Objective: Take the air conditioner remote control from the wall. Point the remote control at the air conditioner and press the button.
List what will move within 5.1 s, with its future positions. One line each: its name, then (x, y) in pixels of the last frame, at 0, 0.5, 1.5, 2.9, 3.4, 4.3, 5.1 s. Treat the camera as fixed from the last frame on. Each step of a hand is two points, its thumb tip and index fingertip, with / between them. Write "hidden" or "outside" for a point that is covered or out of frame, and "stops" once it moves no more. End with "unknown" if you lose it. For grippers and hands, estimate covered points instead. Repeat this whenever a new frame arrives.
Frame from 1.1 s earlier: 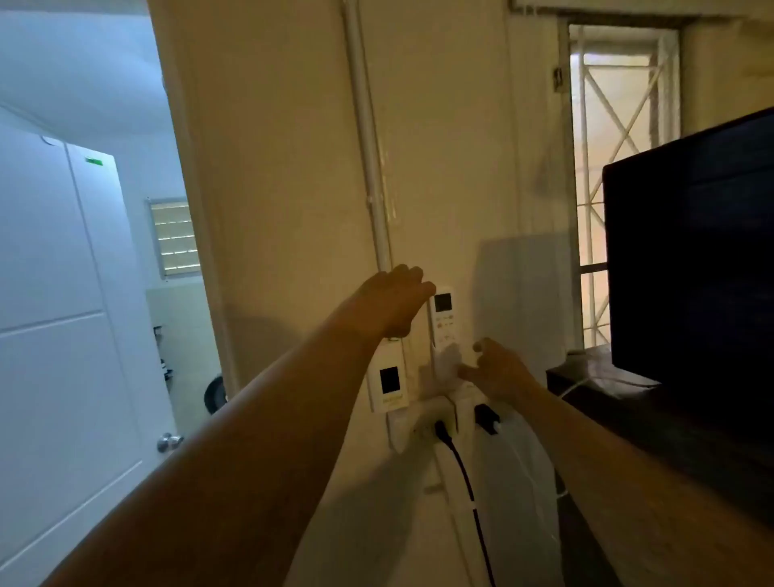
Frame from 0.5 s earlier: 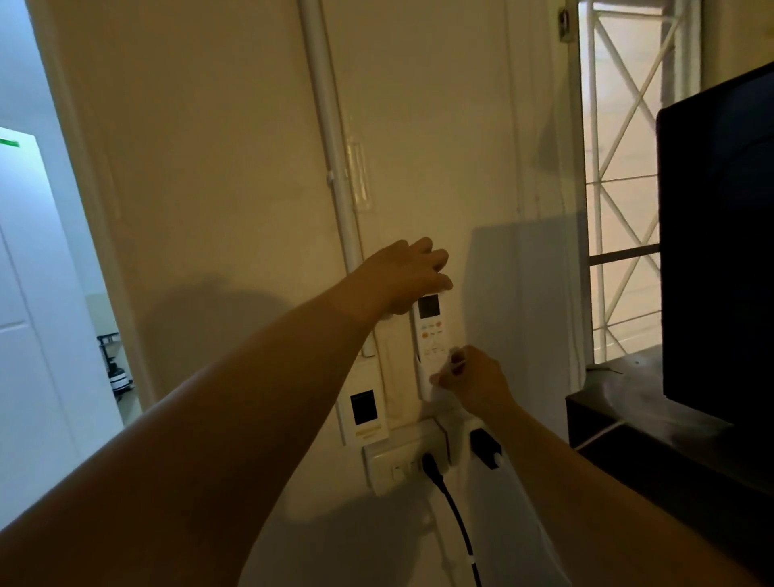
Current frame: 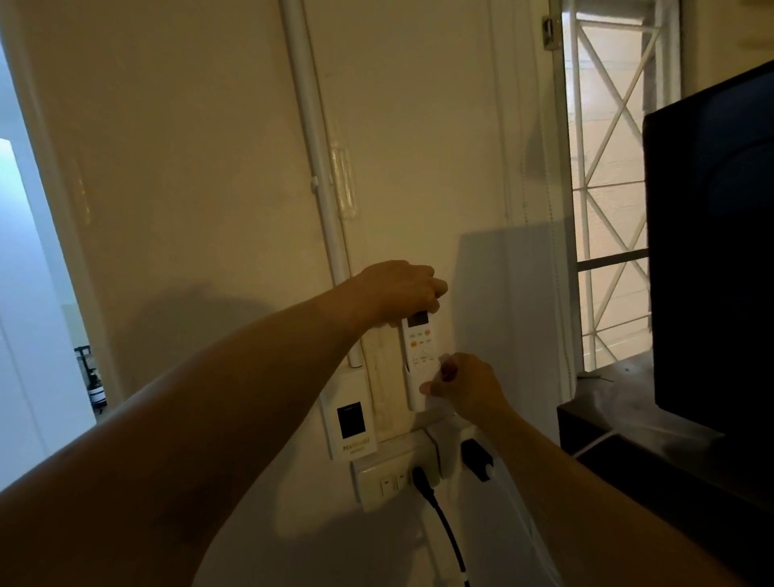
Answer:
white air conditioner remote control: (422, 351) (419, 331) (373, 304) hidden hidden hidden hidden
left hand: (394, 317)/(429, 302) (414, 285)/(436, 270) (318, 223)/(341, 215) unknown
right hand: (420, 386)/(436, 378) (419, 386)/(435, 383) (379, 376)/(373, 336) unknown

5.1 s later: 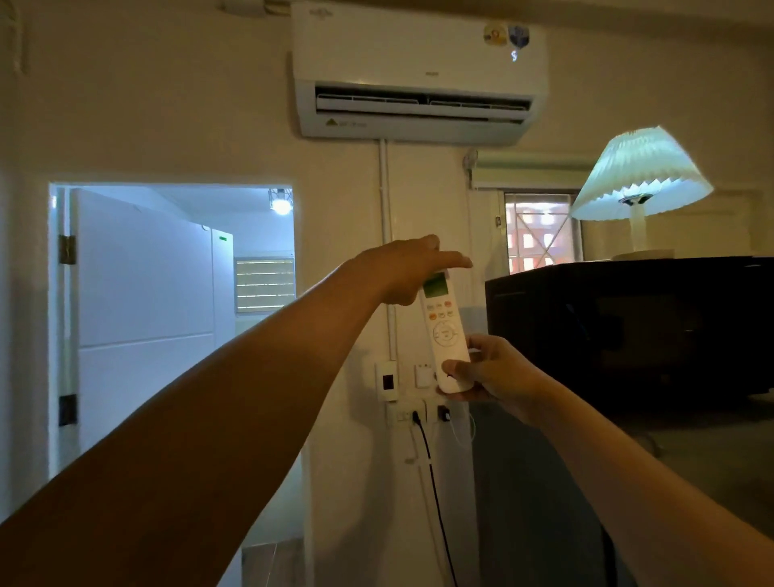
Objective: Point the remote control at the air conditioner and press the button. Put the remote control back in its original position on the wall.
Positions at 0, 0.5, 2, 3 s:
white air conditioner remote control: (444, 329) (414, 342) (420, 347) (420, 358)
left hand: (410, 290)/(464, 254) (399, 310)/(427, 300) (411, 330)/(426, 322) (418, 333)/(423, 326)
right hand: (446, 366)/(441, 346) (414, 363)/(412, 349) (410, 360)/(425, 363) (416, 371)/(430, 367)

